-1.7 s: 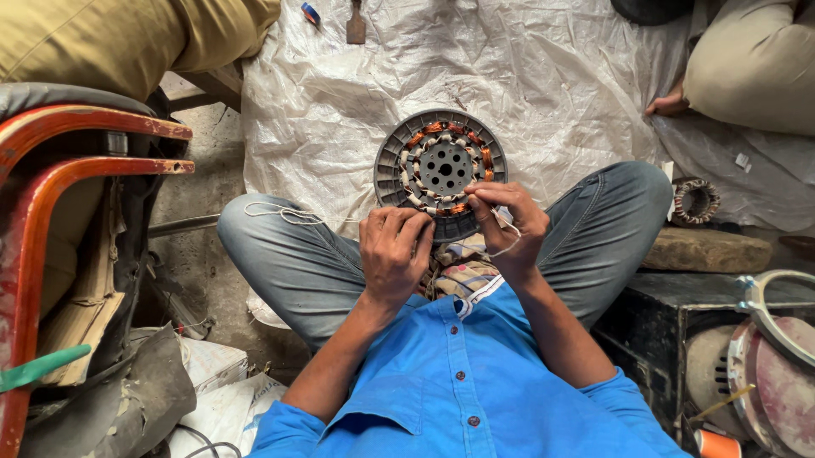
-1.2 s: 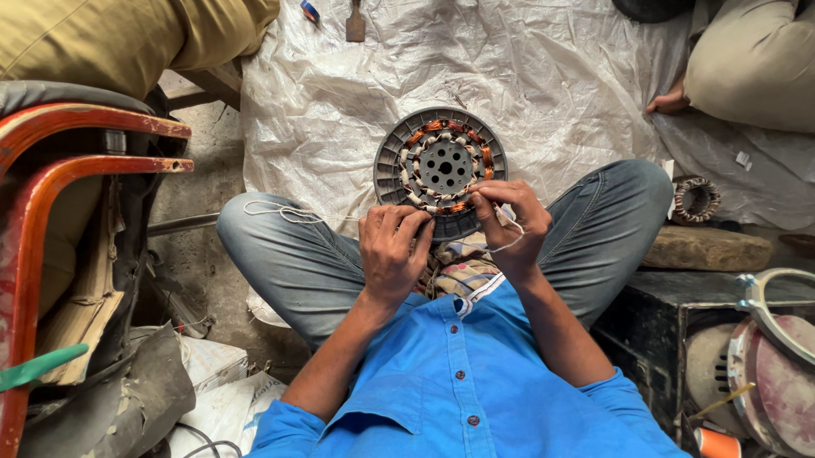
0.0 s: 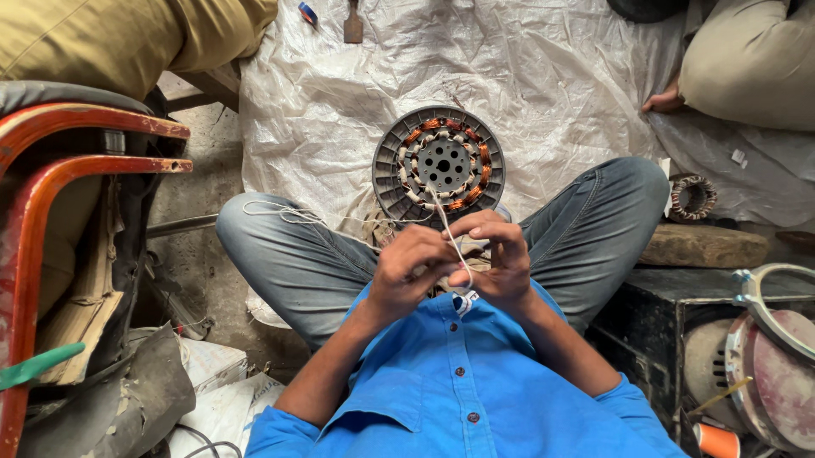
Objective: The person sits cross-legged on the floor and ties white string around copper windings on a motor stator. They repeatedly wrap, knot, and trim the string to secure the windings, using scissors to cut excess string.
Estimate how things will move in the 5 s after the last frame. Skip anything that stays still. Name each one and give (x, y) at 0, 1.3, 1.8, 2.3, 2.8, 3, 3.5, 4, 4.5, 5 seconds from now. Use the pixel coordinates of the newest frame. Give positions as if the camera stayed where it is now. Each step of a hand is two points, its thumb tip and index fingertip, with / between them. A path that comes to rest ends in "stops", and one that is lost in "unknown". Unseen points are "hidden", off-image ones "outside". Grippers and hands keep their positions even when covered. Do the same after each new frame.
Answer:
white string: (451, 237) (435, 272) (461, 216) (436, 214) (492, 207) (477, 213) (466, 257) (447, 236) (453, 287) (450, 289)
left hand: (456, 268)/(451, 255) (446, 333)/(454, 330) (395, 260)/(416, 253) (414, 255)/(426, 260) (406, 255)/(414, 257) (418, 255)/(426, 257) (400, 262)/(417, 260) (416, 271)/(432, 268) (407, 269)/(431, 267) (453, 391)/(464, 364)
right hand: (449, 284)/(469, 232) (441, 331)/(438, 263) (617, 244)/(611, 238) (492, 225)/(509, 199) (745, 186)/(749, 190) (604, 185)/(621, 171) (471, 280)/(479, 268) (448, 243)/(463, 221) (519, 405)/(509, 386) (439, 245)/(444, 238)

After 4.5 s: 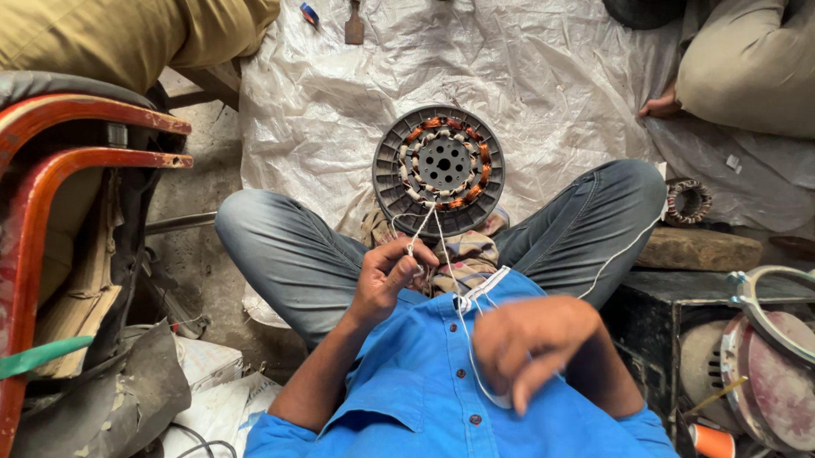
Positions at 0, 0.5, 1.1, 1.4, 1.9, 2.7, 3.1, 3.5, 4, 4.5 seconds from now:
white string: (455, 282) (452, 284) (453, 282) (451, 272) (449, 223) (442, 222) (438, 224) (438, 220) (432, 246) (450, 243)
left hand: (410, 264)/(432, 263) (454, 384)/(465, 358) (421, 240)/(436, 228) (424, 231)/(442, 222) (422, 149)/(425, 110) (427, 207)/(429, 191) (428, 209)/(429, 193) stops
right hand: (519, 399)/(510, 381) (441, 241)/(446, 234) (473, 355)/(475, 338) (447, 241)/(456, 225) (445, 227)/(451, 220) (440, 187)/(444, 183) (439, 187)/(446, 185) (449, 190)/(463, 187) (435, 255)/(439, 246) (433, 234)/(451, 220)

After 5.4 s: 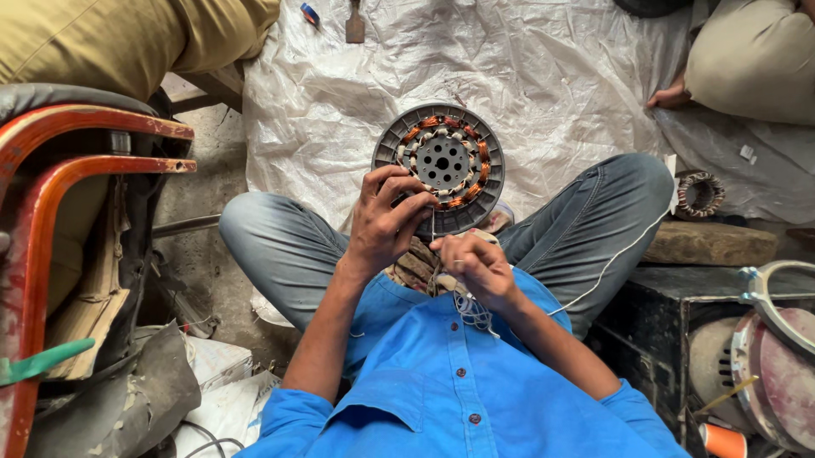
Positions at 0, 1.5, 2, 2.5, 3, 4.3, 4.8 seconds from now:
white string: (448, 270) (477, 306) stops
left hand: (427, 213)/(432, 201) (420, 233)/(414, 227) (459, 269)/(453, 230) (449, 280)/(455, 270) (449, 270)/(446, 234) (435, 266)/(430, 256) (424, 252)/(420, 246)
right hand: (468, 258)/(464, 271) (491, 237)/(488, 227) (459, 255)/(457, 247) (490, 242)/(488, 237) (484, 251)/(482, 244) (448, 261)/(447, 253) (454, 252)/(455, 246)

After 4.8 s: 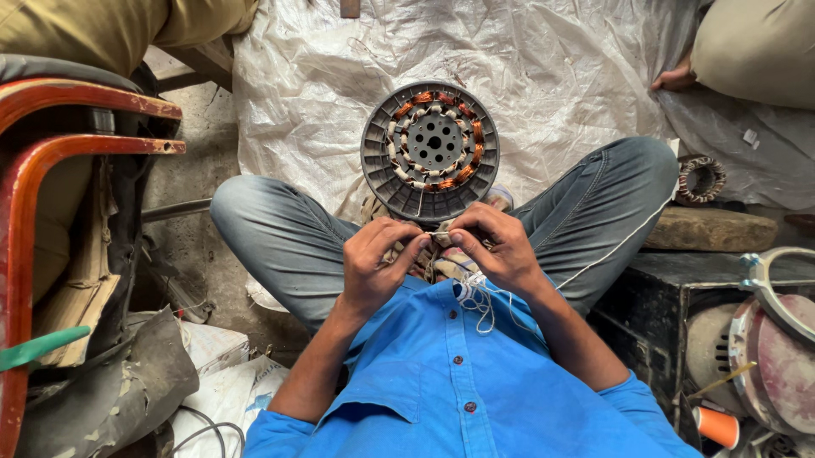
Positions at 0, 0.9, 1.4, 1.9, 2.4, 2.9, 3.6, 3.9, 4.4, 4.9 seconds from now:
left hand: (425, 236)/(420, 229) (429, 225)/(411, 202) (409, 215)/(408, 205) (406, 215)/(404, 206) (405, 212)/(404, 198) (399, 202)/(393, 198) (396, 196)/(397, 201) (406, 216)/(400, 212) (413, 215)/(410, 207) (408, 213)/(404, 206)
right hand: (455, 236)/(456, 230) (456, 214)/(459, 204) (422, 216)/(420, 205) (416, 211)/(412, 198) (412, 211)/(413, 199) (417, 211)/(410, 198) (419, 196)/(417, 184) (430, 215)/(430, 206) (430, 195)/(426, 182) (423, 192)/(430, 183)

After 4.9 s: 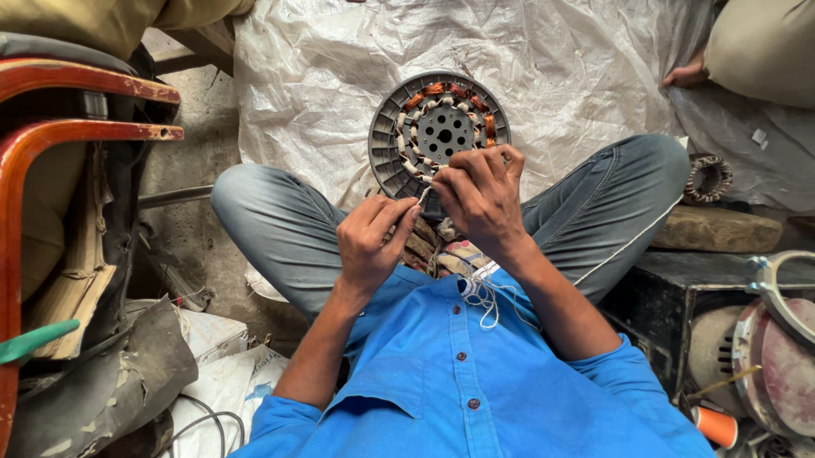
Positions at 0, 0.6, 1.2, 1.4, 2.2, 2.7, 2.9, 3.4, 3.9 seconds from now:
left hand: (416, 208)/(413, 200) (429, 230)/(427, 224) (434, 234)/(432, 224) (440, 245)/(437, 236) (447, 249)/(441, 242) (449, 252)/(446, 242) (446, 251)/(436, 243) (441, 258)/(435, 245) (431, 245)/(426, 239)
right hand: (432, 186)/(440, 178) (434, 189)/(435, 179) (436, 222)/(443, 215) (443, 216)/(449, 205) (429, 195)/(436, 187) (428, 191)/(430, 176) (438, 207)/(444, 196) (440, 248)/(443, 236) (437, 254)/(434, 230)

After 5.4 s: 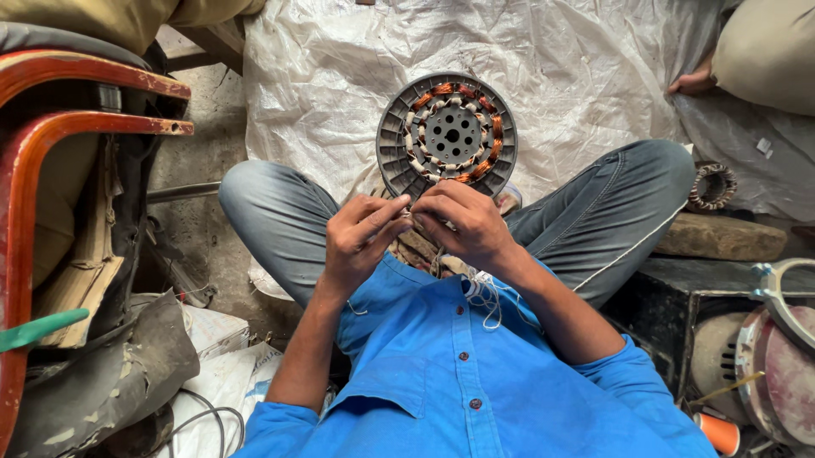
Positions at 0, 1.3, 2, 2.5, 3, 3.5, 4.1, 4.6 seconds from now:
left hand: (407, 222)/(405, 195) (412, 197)/(412, 182) (416, 212)/(415, 193) (419, 203)/(418, 199) (421, 207)/(423, 200) (418, 205)/(417, 196) (421, 199)/(423, 190) (418, 205)/(414, 203)
right hand: (419, 218)/(419, 206) (420, 198)/(423, 185) (430, 203)/(427, 190) (434, 206)/(429, 196) (432, 203)/(430, 195) (425, 201)/(428, 192) (431, 197)/(435, 188) (434, 206)/(425, 196)

